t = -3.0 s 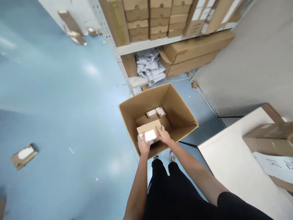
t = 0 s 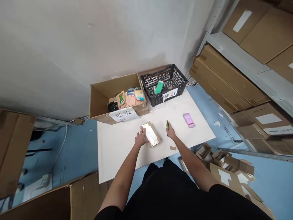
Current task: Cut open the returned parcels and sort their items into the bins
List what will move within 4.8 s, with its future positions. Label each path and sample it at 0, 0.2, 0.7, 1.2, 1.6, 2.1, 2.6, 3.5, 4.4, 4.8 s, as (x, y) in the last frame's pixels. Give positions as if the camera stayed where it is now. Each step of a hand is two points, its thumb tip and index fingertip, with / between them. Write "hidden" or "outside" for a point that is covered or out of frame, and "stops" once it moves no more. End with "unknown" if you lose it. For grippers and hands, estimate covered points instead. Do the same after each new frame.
black and yellow utility knife: hidden (148, 127) (148, 130) (158, 145) (167, 142) (162, 127) (169, 138) (164, 139) (165, 127) (169, 138)
left hand: (149, 142)/(145, 129) (149, 142)/(146, 128) (151, 143)/(147, 128) (151, 142)/(147, 128) (152, 141)/(146, 129) (153, 143)/(146, 138) (154, 141)/(152, 132) (149, 138)/(145, 131) (154, 143)/(150, 133) (155, 143)/(151, 136)

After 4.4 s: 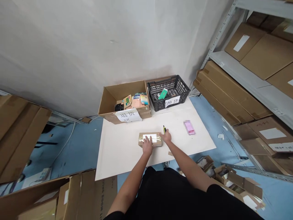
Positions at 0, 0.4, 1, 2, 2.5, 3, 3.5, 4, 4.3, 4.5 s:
small taped cardboard parcel: (151, 139) (150, 141) (150, 141) (157, 141) (146, 142) (132, 146) (138, 144) stops
black and yellow utility knife: (165, 131) (167, 142) (171, 147) (166, 135) (154, 144) (146, 140) (138, 137) (136, 138) (139, 146) (145, 155)
left hand: (153, 145)/(151, 135) (154, 146)/(151, 138) (154, 147)/(151, 139) (154, 150)/(156, 143) (137, 155)/(140, 143) (126, 150)/(125, 139) (137, 154)/(134, 139) stops
right hand: (159, 134)/(164, 132) (164, 136)/(166, 140) (164, 144)/(168, 146) (164, 130)/(164, 133) (153, 136)/(153, 139) unknown

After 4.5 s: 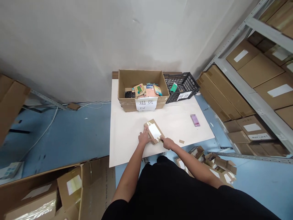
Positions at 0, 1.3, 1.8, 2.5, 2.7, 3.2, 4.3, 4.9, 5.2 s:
small taped cardboard parcel: (154, 131) (160, 125) (160, 125) (164, 125) (164, 125) (162, 125) stops
black and yellow utility knife: (163, 141) (178, 127) (181, 131) (170, 115) (172, 121) (174, 115) (181, 132) (178, 125) (180, 126)
left hand: (153, 140)/(148, 127) (164, 130)/(161, 124) (164, 128)/(162, 123) (161, 134)/(161, 129) (161, 132)/(165, 123) (164, 129)/(161, 123) stops
right hand: (165, 146)/(161, 142) (172, 123)/(174, 125) (175, 126)/(176, 129) (165, 116)/(168, 114) (168, 124)/(170, 122) (169, 120)/(172, 116) (176, 127)/(176, 130) (173, 121)/(174, 124) (174, 123)/(176, 126)

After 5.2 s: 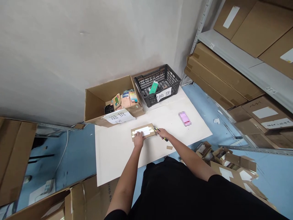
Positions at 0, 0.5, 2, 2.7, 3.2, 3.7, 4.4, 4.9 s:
small taped cardboard parcel: (143, 133) (143, 133) (143, 132) (143, 132) (140, 136) (141, 137) (143, 137) (141, 140)
black and yellow utility knife: (162, 134) (160, 134) (159, 132) (163, 137) (169, 134) stops
left hand: (145, 137)/(142, 132) (145, 138)/(143, 132) (145, 138)/(143, 133) (145, 137)/(143, 132) (141, 137)/(136, 138) (139, 139)/(133, 137) (139, 139)/(136, 138) (134, 145)/(136, 143)
right hand: (156, 131)/(158, 134) (155, 129)/(156, 132) (156, 131)/(158, 134) (158, 133)/(160, 136) (169, 134)/(169, 132) (144, 136)/(151, 128) (146, 133)/(150, 124) (144, 142)/(147, 131)

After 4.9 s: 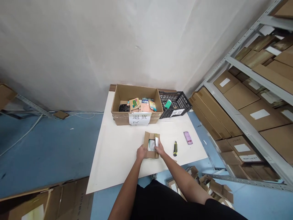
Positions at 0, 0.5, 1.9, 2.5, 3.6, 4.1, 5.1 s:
small taped cardboard parcel: (152, 145) (153, 145) (152, 152) (141, 152) (141, 148) stops
left hand: (145, 148)/(146, 147) (147, 149)/(146, 147) (150, 157)/(150, 158) (140, 169)/(140, 165) (141, 164)/(143, 163) stops
right hand: (155, 148)/(158, 138) (157, 149)/(159, 138) (162, 143)/(160, 149) (150, 138)/(153, 135) (141, 145)/(139, 141) (139, 148)/(140, 142) (141, 145)/(142, 140)

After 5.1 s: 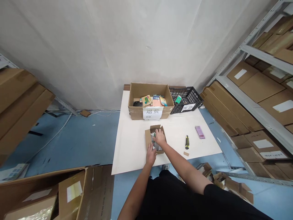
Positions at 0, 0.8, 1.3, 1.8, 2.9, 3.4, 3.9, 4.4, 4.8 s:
small taped cardboard parcel: (155, 140) (155, 140) (153, 138) hidden (137, 137) stops
green and pink product box: (154, 137) (155, 141) (152, 135) (150, 125) (159, 127) (158, 127) (163, 128) (171, 131) (170, 132)
right hand: (154, 136)/(155, 132) (154, 138)/(154, 133) (153, 133)/(151, 128) (153, 122)/(150, 116) (167, 141)/(165, 138) (161, 132)/(161, 126) (164, 132)/(163, 126) (170, 136)/(169, 129) (168, 134)/(169, 132)

